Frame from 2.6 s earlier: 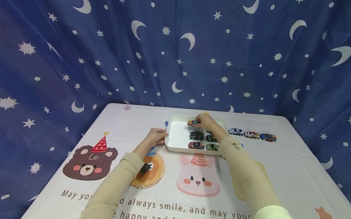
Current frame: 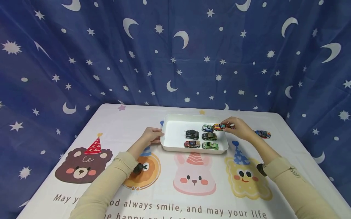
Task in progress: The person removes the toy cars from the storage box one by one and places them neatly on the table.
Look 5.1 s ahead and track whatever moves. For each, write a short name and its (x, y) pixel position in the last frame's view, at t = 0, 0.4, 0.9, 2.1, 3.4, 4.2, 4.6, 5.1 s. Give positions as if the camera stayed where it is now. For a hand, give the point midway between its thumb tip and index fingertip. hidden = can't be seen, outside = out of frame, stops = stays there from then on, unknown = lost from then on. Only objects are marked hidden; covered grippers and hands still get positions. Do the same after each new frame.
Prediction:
orange toy car: (220, 127) (229, 129) (235, 134) (233, 137) stops
right hand: (222, 127) (230, 130) (236, 134) (232, 137) (212, 128) (193, 131) (191, 133) (191, 135)

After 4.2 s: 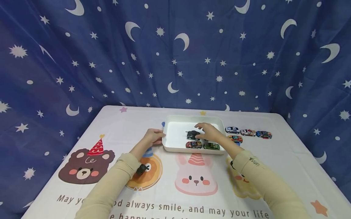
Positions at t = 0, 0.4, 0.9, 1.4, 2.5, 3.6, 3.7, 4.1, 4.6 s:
dark green toy tank: (194, 135) (194, 135) (194, 135) (194, 134) (200, 133) (226, 137) (229, 137) (236, 137) (246, 137)
right hand: (195, 132) (193, 133) (193, 136) (193, 136) (200, 134) (226, 137) (229, 137) (236, 138) (246, 138)

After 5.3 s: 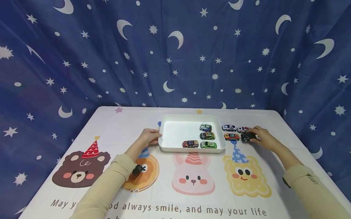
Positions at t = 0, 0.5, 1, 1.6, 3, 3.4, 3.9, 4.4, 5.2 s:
right hand: (248, 135) (246, 136) (246, 135) (245, 133) (205, 133) (196, 138) (190, 144) stops

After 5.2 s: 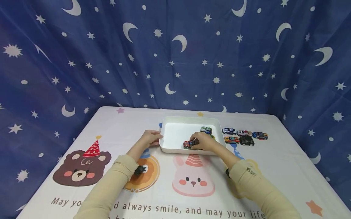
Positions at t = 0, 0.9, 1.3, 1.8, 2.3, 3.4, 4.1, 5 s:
red toy car: (191, 144) (200, 142) (206, 139) (226, 138) (246, 136) (262, 141) stops
right hand: (190, 145) (198, 144) (206, 140) (225, 138) (245, 137) (261, 143) (263, 139) (236, 129)

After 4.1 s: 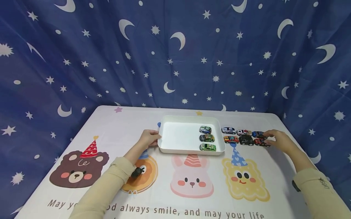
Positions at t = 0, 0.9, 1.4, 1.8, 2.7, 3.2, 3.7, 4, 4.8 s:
white, green and blue toy car: (206, 130) (206, 130) (206, 130) (206, 130) (206, 129) (206, 128) (206, 127) (208, 128) (216, 133)
right hand: (263, 138) (236, 128) (219, 125) (208, 126) (207, 129) (207, 128) (206, 126) (208, 128) (217, 133)

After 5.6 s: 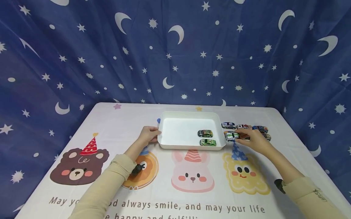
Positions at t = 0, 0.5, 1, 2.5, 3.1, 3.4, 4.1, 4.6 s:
white, green and blue toy car: (231, 136) (235, 143) (235, 146) stops
right hand: (235, 137) (237, 143) (235, 146) (215, 132) (208, 131) stops

